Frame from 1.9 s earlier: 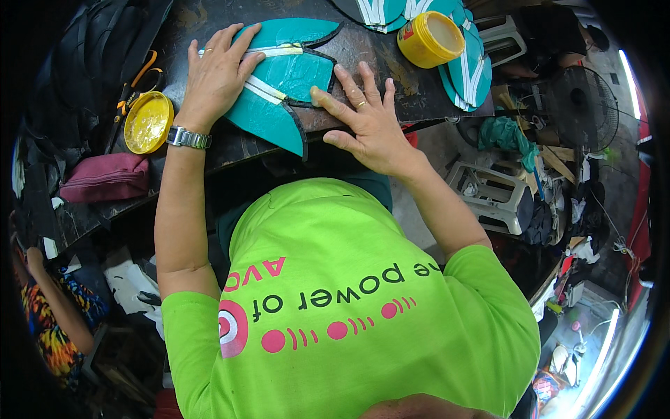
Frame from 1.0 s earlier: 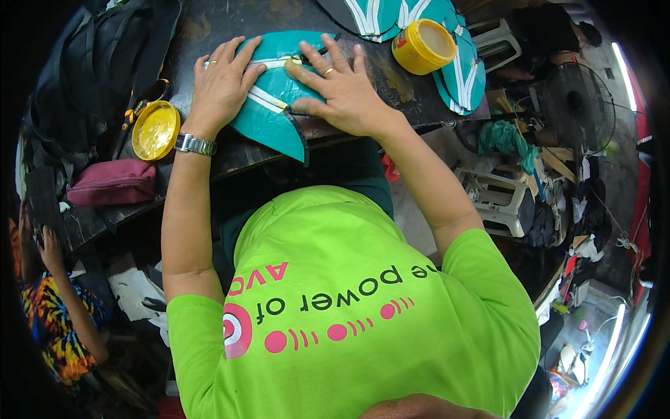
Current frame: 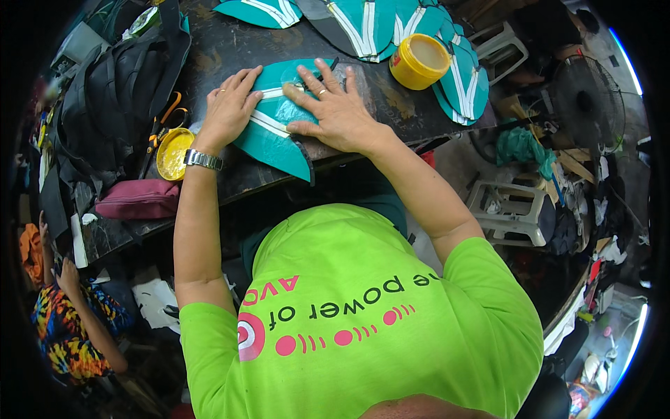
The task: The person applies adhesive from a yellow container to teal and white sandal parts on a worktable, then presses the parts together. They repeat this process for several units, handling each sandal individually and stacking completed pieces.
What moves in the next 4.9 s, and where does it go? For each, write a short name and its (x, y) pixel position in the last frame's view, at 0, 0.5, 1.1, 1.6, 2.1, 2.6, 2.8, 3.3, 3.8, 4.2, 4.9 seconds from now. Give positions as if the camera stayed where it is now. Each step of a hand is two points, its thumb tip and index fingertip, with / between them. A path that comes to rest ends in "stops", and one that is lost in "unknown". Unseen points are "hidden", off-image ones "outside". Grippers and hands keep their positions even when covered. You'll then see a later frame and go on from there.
teal sandal upper with white stripes: (278, 111) (271, 83) outside stops
yellow plastic lid: (176, 154) (176, 154) (176, 154) (176, 154) (176, 154) (176, 154) (176, 154) (182, 148) (301, 123) (291, 114) (284, 79)
left hand: (259, 94)/(257, 69) (237, 68)/(234, 61) (222, 12)/(213, 11) (326, 97)/(316, 64) (332, 151)/(328, 110) (233, 198)/(232, 189) (165, 201)/(161, 197) (205, 156)/(164, 130) (317, 145)/(285, 92) (315, 144)/(263, 82) (264, 45)/(269, 32)
right hand: (289, 129)/(286, 92) (374, 98)/(389, 64) (378, 99)/(403, 69) (371, 104)/(394, 71) (367, 107)/(385, 71) (366, 108)/(378, 70) (366, 109)/(377, 71) (366, 109)/(383, 72) (315, 112)/(326, 62) (322, 113)/(330, 62) (300, 75)/(309, 37)

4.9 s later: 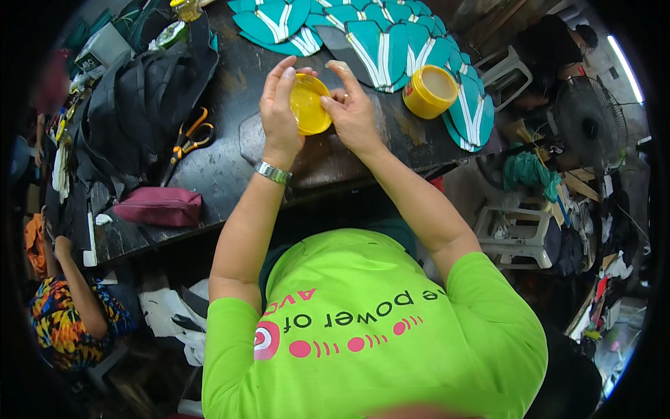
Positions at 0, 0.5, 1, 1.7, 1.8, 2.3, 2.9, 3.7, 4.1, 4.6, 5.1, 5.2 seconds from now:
yellow plastic lid: (307, 105) (281, 77) (285, 81) (281, 81) (278, 81) (290, 79) (284, 79) (281, 80) (283, 83) (285, 84) (279, 84) (285, 85)
left hand: (291, 72)/(295, 59) (260, 59)/(270, 45) (258, 62)/(274, 45) (253, 63)/(273, 46) (250, 62)/(270, 46) (288, 65)/(273, 42) (249, 62)/(276, 44) (245, 62)/(276, 47) (246, 65)/(276, 49) (249, 64)/(279, 50) stops
right hand: (321, 102)/(330, 66) (295, 84)/(309, 48) (299, 86)/(313, 43) (293, 81)/(311, 43) (292, 83)/(307, 47) (306, 76)/(320, 42) (295, 88)/(314, 45) (292, 89)/(306, 48) (295, 90)/(307, 46) (296, 90)/(308, 46) (294, 83)/(310, 42) (296, 84)/(309, 41)

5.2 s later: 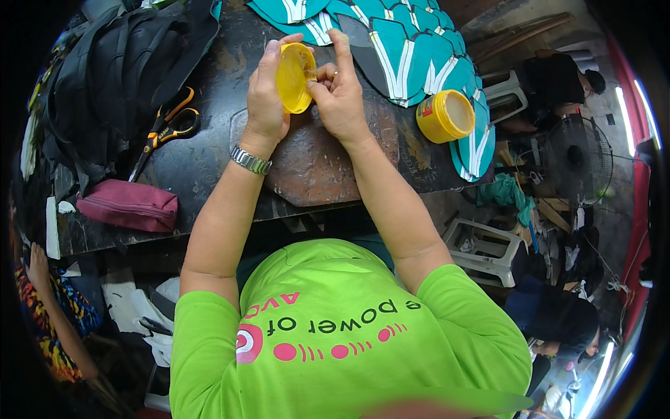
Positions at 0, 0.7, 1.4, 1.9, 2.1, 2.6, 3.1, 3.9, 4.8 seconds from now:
yellow plastic lid: (295, 78) (292, 74) (289, 73) (302, 72) (297, 67) (294, 76) (291, 77) (287, 77) (282, 69)
left hand: (262, 44)/(299, 36) (276, 46)/(292, 28) (263, 43)/(290, 30) (308, 57)/(303, 32) (307, 58)/(294, 28) (274, 48)/(292, 34) (270, 46)/(291, 35) (262, 44)/(291, 40) (263, 46)/(283, 33)
right hand: (307, 78)/(335, 31) (303, 85)/(335, 36) (301, 85)/(324, 37) (310, 73)/(342, 33) (304, 76)/(338, 36) (308, 69)/(343, 28) (298, 91)/(326, 37) (304, 84)/(320, 37) (293, 88)/(322, 34)

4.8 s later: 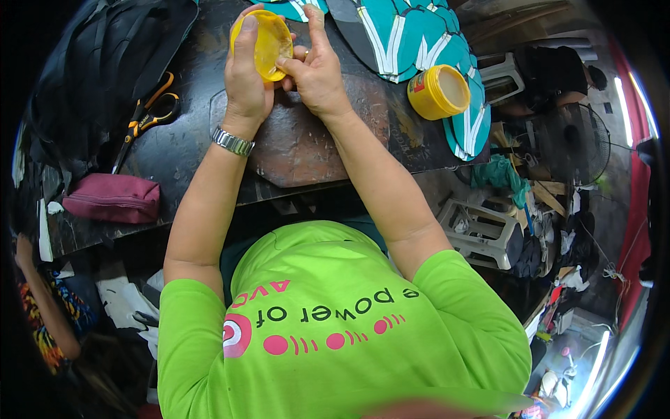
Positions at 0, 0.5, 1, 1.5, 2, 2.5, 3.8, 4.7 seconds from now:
yellow plastic lid: (264, 46) (259, 44) (293, 49) (305, 56) (294, 65) (293, 79) (283, 83) (292, 71)
left hand: (241, 23)/(264, 9) (225, 25)/(254, 12) (275, 36)/(277, 26) (310, 54)/(308, 32) (305, 51)/(303, 40) (291, 60)/(297, 59) (277, 63)/(281, 65) (222, 111)/(211, 117)
right hand: (276, 65)/(306, 9) (278, 55)/(302, 16) (341, 21)/(344, 10) (344, 20)/(313, 10) (323, 29)/(308, 7) (295, 44)/(286, 16) (292, 47)/(272, 21) (332, 25)/(280, 17)

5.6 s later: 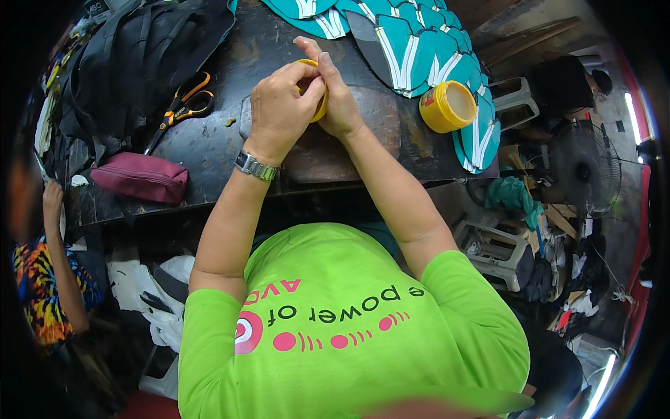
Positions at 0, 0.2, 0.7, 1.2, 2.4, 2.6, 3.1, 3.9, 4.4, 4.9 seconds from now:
yellow plastic lid: (309, 91) (312, 93) (308, 93) (321, 79) (308, 93) (304, 95) (306, 91) (304, 95) (310, 87) (298, 96)
left hand: (318, 79)/(314, 73) (320, 79)/(314, 75) (302, 90)/(305, 94) (227, 68)/(235, 62) (308, 71)/(301, 71) (298, 73)/(298, 74) (307, 74)/(303, 66) (293, 75)/(294, 75) (313, 70)/(308, 59) (301, 74)/(294, 59)
right hand: (325, 54)/(298, 43) (318, 63)/(295, 46) (322, 60)/(297, 43) (353, 44)/(312, 34) (322, 59)/(301, 41) (318, 57)/(303, 38) (328, 52)/(310, 36) (318, 65)/(325, 26) (345, 47)/(317, 33) (307, 70)/(307, 37)

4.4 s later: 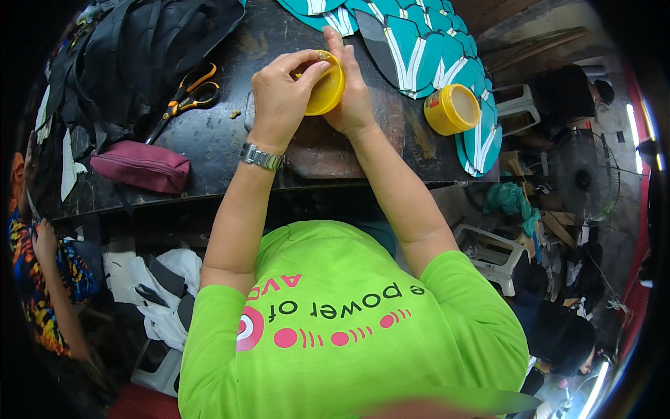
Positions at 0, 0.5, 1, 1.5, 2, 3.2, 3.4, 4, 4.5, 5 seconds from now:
yellow plastic lid: (317, 83) (305, 91) (303, 100) (307, 93) (309, 95) (328, 85) (324, 90) (316, 86) (308, 95) (308, 94)
left hand: (322, 66)/(317, 55) (309, 69)/(304, 54) (308, 74)/(307, 63) (318, 69)/(320, 57) (311, 73)/(314, 66) (321, 70)/(324, 57) (335, 61)/(338, 52) (319, 59)/(319, 49) (315, 70)/(314, 57) (322, 69)/(322, 60)
right hand: (355, 45)/(327, 30) (317, 66)/(317, 33) (316, 68)/(325, 32) (317, 63)/(351, 29) (312, 68)/(343, 27) (364, 44)/(327, 33) (359, 44)/(319, 35) (346, 50)/(343, 28) (333, 53)/(325, 33) (331, 53)/(329, 33)

